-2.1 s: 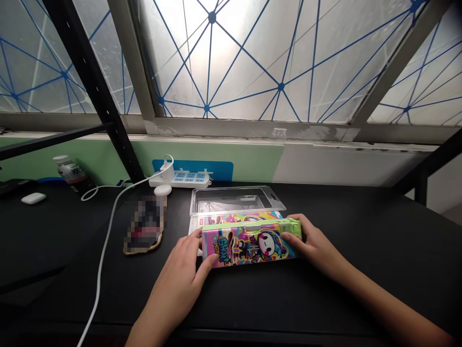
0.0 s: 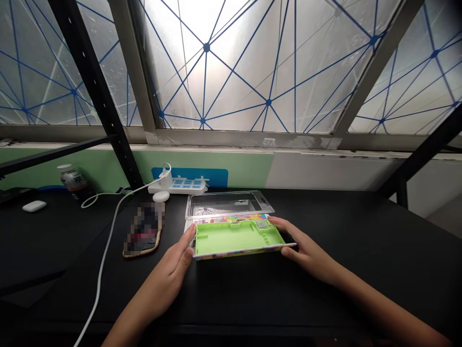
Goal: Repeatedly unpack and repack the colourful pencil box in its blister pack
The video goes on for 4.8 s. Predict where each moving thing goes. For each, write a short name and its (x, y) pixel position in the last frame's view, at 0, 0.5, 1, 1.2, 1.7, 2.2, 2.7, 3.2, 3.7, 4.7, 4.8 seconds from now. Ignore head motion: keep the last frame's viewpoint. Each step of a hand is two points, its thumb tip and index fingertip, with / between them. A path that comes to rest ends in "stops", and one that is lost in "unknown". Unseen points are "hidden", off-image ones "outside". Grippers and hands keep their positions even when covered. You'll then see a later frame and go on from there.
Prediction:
colourful cartoon pencil box: (240, 238) (240, 233) (228, 199) (228, 201) (226, 201) (226, 201) (226, 201) (226, 201) (222, 210) (226, 210) (227, 210)
printed cardboard backing card: (232, 220) (232, 220) (232, 220) (232, 220) (237, 232) (241, 239) (240, 242) (247, 256) (291, 225) (304, 219) (300, 220)
left hand: (193, 248)/(195, 226) (198, 245)/(188, 215) (208, 205)/(203, 192) (210, 209)/(202, 199) (228, 200)/(219, 189) (222, 208)/(217, 198) (220, 209)/(216, 198) (218, 206)/(216, 198) (223, 213)/(219, 209) stops
right hand: (279, 249)/(270, 219) (275, 246)/(273, 215) (252, 205)/(252, 191) (252, 208)/(249, 198) (235, 261)/(225, 234) (236, 253)/(230, 230) (236, 240)/(239, 224) (240, 236)/(247, 236) (275, 207)/(287, 217) (273, 207)/(278, 210) (269, 207)/(275, 211)

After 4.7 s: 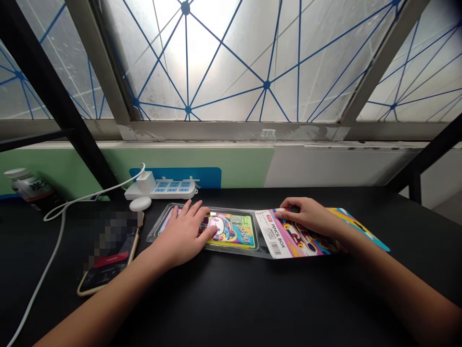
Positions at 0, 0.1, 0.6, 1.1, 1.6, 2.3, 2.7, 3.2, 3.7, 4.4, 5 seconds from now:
colourful cartoon pencil box: (214, 229) (215, 229) (229, 234) (238, 235) hidden hidden hidden hidden (215, 222) (231, 225) (239, 230)
printed cardboard backing card: (318, 232) (313, 234) (305, 238) (306, 233) (254, 231) (249, 232) (248, 233) (243, 222) (230, 230) (236, 247) (243, 203)
clear plastic blister tray: (214, 230) (215, 229) (229, 233) (238, 237) hidden hidden hidden hidden (213, 222) (232, 225) (240, 232)
left hand: (215, 227)/(210, 214) (216, 227)/(210, 215) (230, 222)/(232, 217) (184, 199)/(203, 194) (183, 201)/(200, 191) (197, 209)/(187, 195) (197, 207)/(189, 199) (191, 191)/(193, 202) (171, 186)/(184, 198) (220, 239)/(215, 209) (228, 240)/(222, 200)
right hand: (275, 214)/(281, 216) (271, 215)/(277, 218) (264, 216)/(270, 220) (280, 223)/(275, 209) (213, 224)/(217, 210) (264, 215)/(265, 215) (262, 218)/(267, 216) (269, 215)/(277, 204) (266, 227)/(274, 229) (256, 234)/(254, 218) (269, 222)/(273, 204)

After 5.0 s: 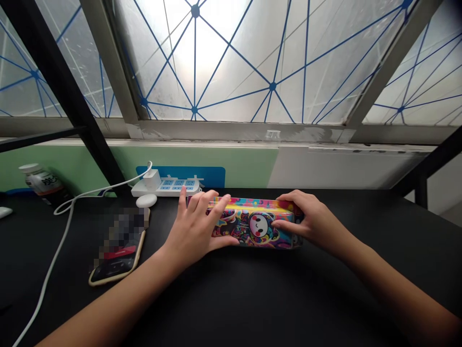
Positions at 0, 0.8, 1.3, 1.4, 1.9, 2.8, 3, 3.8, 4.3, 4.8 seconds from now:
colourful cartoon pencil box: (247, 226) hidden hidden hidden (230, 228) (209, 222) stops
printed cardboard backing card: (247, 202) (239, 224) (255, 225) (259, 225) (291, 226) (330, 225) (330, 266) (225, 264) stops
clear plastic blister tray: (248, 227) hidden hidden hidden (232, 230) (216, 231) stops
left hand: (233, 238)/(228, 199) (237, 249)/(230, 215) (231, 247)/(222, 207) (231, 248)/(223, 207) (229, 247)/(222, 208) (205, 223)/(204, 204) (208, 220)/(206, 203) (212, 219)/(213, 205) stops
right hand: (273, 221)/(278, 204) (254, 255)/(242, 222) (277, 251)/(264, 227) (275, 247)/(266, 225) (277, 246)/(267, 227) (302, 220)/(273, 209) (290, 267)/(259, 253) (183, 290)/(177, 258) (184, 289)/(177, 258) (203, 253)/(206, 250)

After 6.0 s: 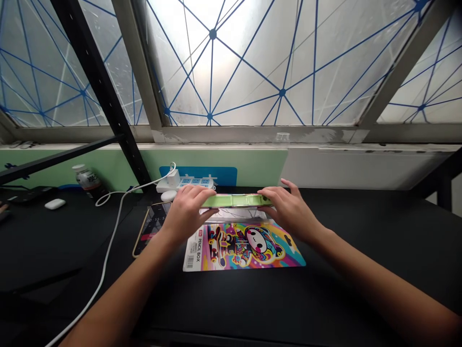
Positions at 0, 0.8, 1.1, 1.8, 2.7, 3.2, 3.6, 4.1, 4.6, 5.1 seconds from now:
colourful cartoon pencil box: (235, 201) (251, 270) (253, 277) (255, 260) (246, 258) (245, 257) (245, 261) (252, 259) (253, 257) (241, 191)
left hand: (216, 209)/(215, 198) (212, 275)/(205, 229) (213, 279)/(198, 223) (213, 269)/(211, 240) (209, 267)/(203, 226) (208, 268)/(199, 221) (201, 251)/(209, 230) (207, 259)/(206, 230) (201, 256)/(200, 226) (220, 201)/(209, 177)
right hand: (262, 206)/(259, 197) (283, 277)/(275, 251) (288, 228)/(283, 225) (290, 259)/(285, 239) (257, 240)/(258, 235) (246, 235)/(247, 236) (251, 238)/(251, 235) (309, 318)/(289, 236) (295, 274)/(288, 230) (273, 204)/(271, 182)

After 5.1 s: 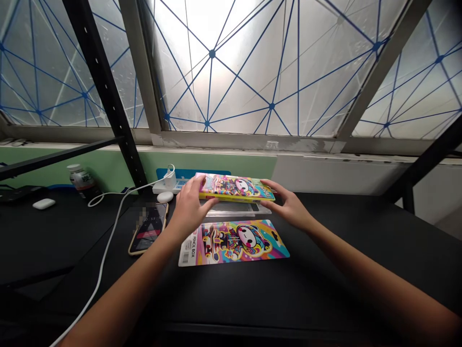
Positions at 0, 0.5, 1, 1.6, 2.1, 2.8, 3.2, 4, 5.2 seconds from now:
colourful cartoon pencil box: (234, 189) (227, 199) (228, 201) (228, 201) (224, 211) (225, 214) (225, 215) (236, 218) hidden
printed cardboard backing card: (232, 242) (232, 242) (234, 242) (239, 265) (290, 227) (304, 225) (299, 227) (293, 234) (249, 222)
clear plastic blister tray: (230, 208) (230, 208) (230, 208) (230, 208) (225, 211) (226, 214) (226, 215) (237, 218) hidden
left hand: (215, 199)/(206, 177) (212, 207)/(204, 194) (228, 204)/(220, 191) (226, 205)/(221, 194) (232, 209)/(224, 208) (241, 219)/(232, 203) (241, 217)/(231, 202) (247, 209)/(243, 205) (223, 193)/(225, 194)
right hand: (262, 203)/(261, 184) (249, 209)/(247, 196) (232, 245)/(227, 229) (230, 240)/(240, 237) (275, 210)/(290, 217) (272, 209)/(276, 213) (267, 210)/(272, 213) (259, 213)/(264, 218) (219, 213)/(224, 205)

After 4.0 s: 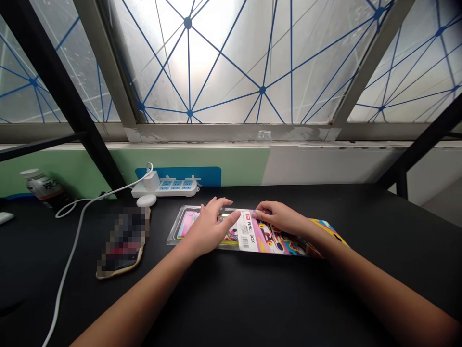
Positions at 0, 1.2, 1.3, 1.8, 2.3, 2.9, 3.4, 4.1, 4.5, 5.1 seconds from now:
colourful cartoon pencil box: (222, 230) hidden hidden hidden (235, 218) (231, 220) (240, 214) hidden hidden hidden
printed cardboard backing card: (290, 234) (242, 225) (242, 225) (242, 220) (239, 235) (236, 240) (240, 198) (233, 221) (235, 221) (262, 219)
clear plastic blister tray: (222, 231) hidden hidden hidden (235, 216) (232, 221) (240, 218) hidden hidden (185, 215)
left hand: (237, 212)/(234, 206) (209, 194)/(212, 195) (216, 203)/(216, 199) (226, 213)/(220, 200) (239, 232)/(229, 221) (232, 236)/(228, 205) (233, 221)/(232, 192) (237, 243)/(230, 209) (239, 243)/(228, 205) (239, 239)/(230, 203)
right hand: (252, 214)/(259, 218) (207, 217)/(213, 206) (216, 215)/(221, 204) (259, 210)/(268, 202) (263, 229)/(254, 225) (254, 231)/(254, 222) (259, 223)/(260, 199) (249, 236)/(235, 218) (243, 251)/(233, 217) (247, 240)/(240, 210)

